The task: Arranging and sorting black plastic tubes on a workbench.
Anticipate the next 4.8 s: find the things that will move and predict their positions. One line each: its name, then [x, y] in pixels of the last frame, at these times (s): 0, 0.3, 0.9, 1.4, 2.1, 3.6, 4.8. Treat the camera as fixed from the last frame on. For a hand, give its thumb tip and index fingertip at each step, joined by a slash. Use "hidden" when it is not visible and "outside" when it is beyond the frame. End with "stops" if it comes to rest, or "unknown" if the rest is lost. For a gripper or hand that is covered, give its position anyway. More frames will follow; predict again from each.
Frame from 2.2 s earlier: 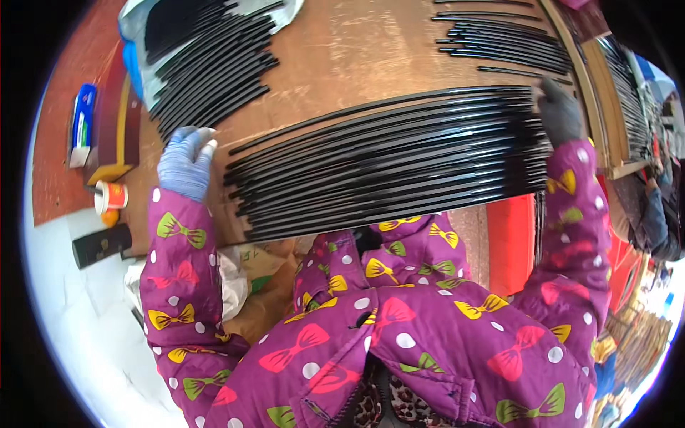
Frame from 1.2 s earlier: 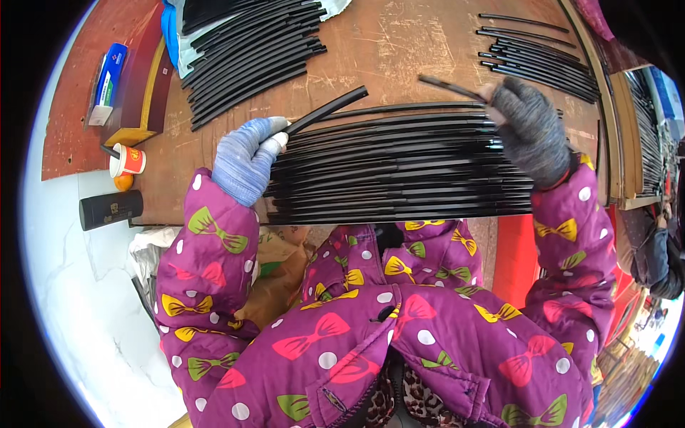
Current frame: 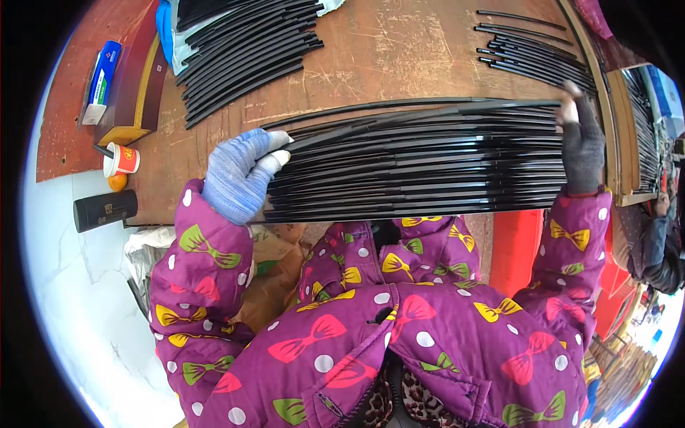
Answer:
thick black plastic tube: [316, 134] [321, 138] [356, 158] [344, 175] [327, 164] hidden hidden
thin black plastic tube: [482, 106] [486, 112] [462, 150] [495, 156] [508, 158] hidden hidden
thick black plastic tube: hidden hidden hidden hidden hidden [257, 109] [319, 147]
thin black plastic tube: hidden hidden hidden hidden hidden [523, 93] [480, 140]
left hand: [281, 157]/[287, 141] [285, 164]/[293, 147] [297, 174]/[308, 156] [262, 181]/[262, 173] [236, 182]/[238, 176] [248, 120]/[249, 100] [299, 163]/[301, 139]
right hand: [567, 106]/[567, 87] [572, 116]/[556, 98] [468, 145]/[453, 138] [537, 153]/[524, 146] [580, 163]/[572, 151] [528, 101]/[516, 83] [484, 148]/[472, 130]

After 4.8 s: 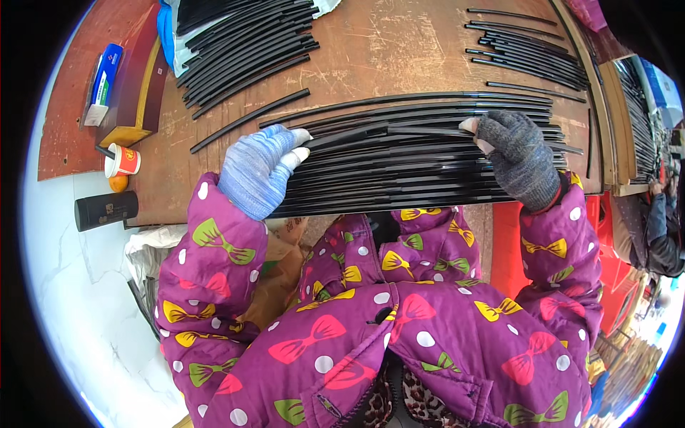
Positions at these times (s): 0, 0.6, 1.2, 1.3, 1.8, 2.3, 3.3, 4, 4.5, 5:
thick black plastic tube: [321, 140] [328, 135] [324, 142] [324, 142] [325, 146] [326, 148] [325, 153] [333, 157] [326, 163] [341, 177]
thin black plastic tube: [476, 133] [480, 132] [476, 138] [475, 143] [472, 145] [476, 144] [472, 145] [432, 149] [473, 152] [420, 169]
left hand: [302, 155]/[304, 133] [313, 151]/[314, 130] [310, 156]/[311, 136] [309, 159]/[310, 139] [311, 161]/[312, 140] [310, 164]/[314, 146] [308, 168]/[311, 150] [318, 168]/[328, 149] [301, 176]/[310, 159] [343, 188]/[348, 164]
right hand: [481, 141]/[468, 123] [487, 137]/[476, 123] [477, 143]/[469, 130] [476, 148]/[467, 133] [475, 148]/[469, 135] [480, 149]/[474, 135] [481, 153]/[475, 137] [448, 149]/[443, 130] [575, 141]/[562, 128] [450, 164]/[434, 160]

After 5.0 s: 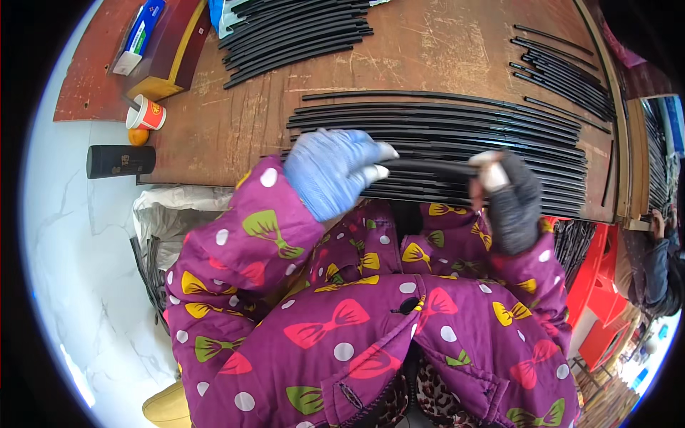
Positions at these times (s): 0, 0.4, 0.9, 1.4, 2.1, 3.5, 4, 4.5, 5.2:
thick black plastic tube: [380, 164] [343, 152] [351, 147] [367, 151] [360, 147] [362, 133] hidden hidden hidden
thin black plastic tube: [460, 169] [494, 161] [495, 157] [502, 161] [505, 160] [529, 151] hidden hidden hidden
thick black plastic tube: [287, 61] [287, 61] [287, 61] [287, 61] [287, 61] [287, 61] [286, 64] [317, 87] [349, 108]
thin black plastic tube: [568, 112] [568, 112] [568, 112] [568, 112] [568, 112] [568, 112] [569, 110] [522, 107] [506, 130]
left hand: [380, 175]/[388, 153] [311, 154]/[313, 144] [303, 158]/[308, 145] [309, 152]/[313, 147] [314, 154]/[318, 138] [280, 129]/[279, 125] [279, 72]/[277, 59] [300, 99]/[300, 78] [328, 117]/[333, 101]
right hand: [491, 168]/[473, 162] [562, 167]/[544, 158] [552, 160]/[541, 159] [555, 163]/[542, 159] [555, 162]/[543, 161] [594, 162]/[603, 154] [573, 115]/[567, 99] [529, 124]/[521, 100] [508, 139]/[501, 119]

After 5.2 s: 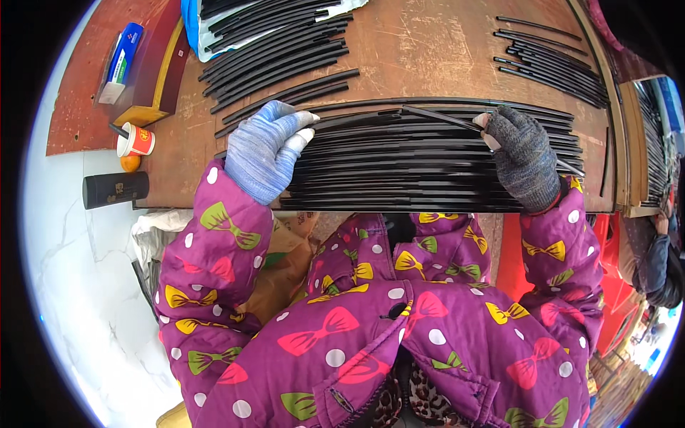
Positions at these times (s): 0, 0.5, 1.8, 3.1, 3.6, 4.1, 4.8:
thick black plastic tube: [326, 123] [334, 141] [336, 168] [330, 161] [342, 164] [360, 154] [340, 153]
thin black plastic tube: [487, 131] [483, 145] [429, 171] [493, 159] [497, 162] [503, 151] [516, 158]
left hand: [307, 134]/[311, 117] [311, 148]/[321, 136] [362, 177]/[361, 157] [302, 164]/[301, 152] [294, 174]/[295, 164] [290, 164]/[291, 155] [277, 156]/[278, 152]
right hand: [493, 137]/[483, 119] [487, 154]/[481, 135] [466, 173]/[450, 164] [577, 160]/[568, 153] [571, 165]/[564, 160] [575, 159]/[562, 151] [606, 176]/[599, 163]

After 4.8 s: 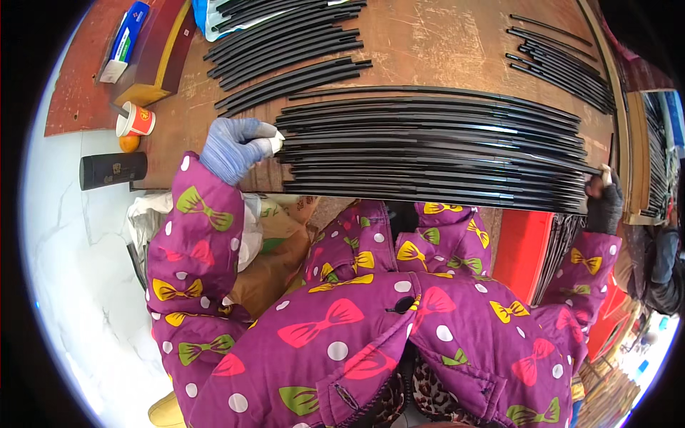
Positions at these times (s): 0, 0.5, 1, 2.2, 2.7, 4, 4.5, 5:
thick black plastic tube: [342, 139] [346, 121] hidden hidden hidden hidden hidden hidden
thick black plastic tube: hidden [295, 87] [292, 95] [330, 115] [341, 133] [334, 137] [341, 145] [352, 145]
thin black plastic tube: hidden hidden [557, 83] [503, 127] [482, 131] [486, 138] [491, 147] [496, 150]
left hand: [277, 141]/[278, 137] [282, 118]/[281, 111] [274, 89]/[271, 71] [317, 135]/[315, 112] [326, 148]/[326, 126] [299, 149]/[299, 134] [307, 150]/[306, 134] [302, 151]/[306, 147]
right hand: [608, 178]/[602, 165] [602, 166]/[600, 153] [566, 91]/[567, 80] [518, 138]/[514, 123] [508, 129]/[506, 100] [560, 141]/[545, 137] [565, 148]/[549, 141] [558, 159]/[549, 149]

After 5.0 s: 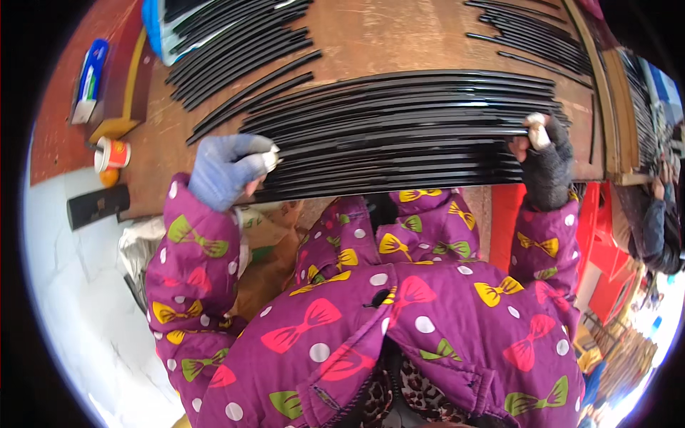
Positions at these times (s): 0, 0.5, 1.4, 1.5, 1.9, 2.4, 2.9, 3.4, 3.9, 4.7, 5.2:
thin black plastic tube: [466, 129] [490, 127] hidden hidden hidden hidden hidden hidden hidden hidden hidden
thick black plastic tube: [257, 101] [257, 101] [256, 102] [260, 98] [259, 90] [300, 109] [308, 118] [307, 128] [316, 138] [320, 132] [311, 135]
thin black plastic tube: [546, 66] [546, 66] [546, 66] [546, 66] [542, 62] [475, 94] [460, 110] [450, 101] [465, 118] [443, 122] [464, 118]
left hand: [268, 159]/[273, 153] [253, 157]/[258, 151] [236, 123]/[232, 116] [244, 109]/[242, 96] [244, 101]/[244, 82] [277, 126]/[284, 107] [292, 133]/[296, 114] [284, 144]/[291, 125] [295, 150]/[303, 130] [294, 146]/[296, 125] [267, 145]/[266, 136]
right hand: [537, 130]/[527, 121] [550, 131]/[544, 119] [561, 102]/[564, 101] [548, 79]/[551, 75] [543, 68]/[531, 47] [460, 102]/[447, 81] [453, 111]/[441, 98] [481, 77]/[480, 49] [552, 108]/[539, 97] [512, 117]/[487, 109] [548, 111]/[532, 109]

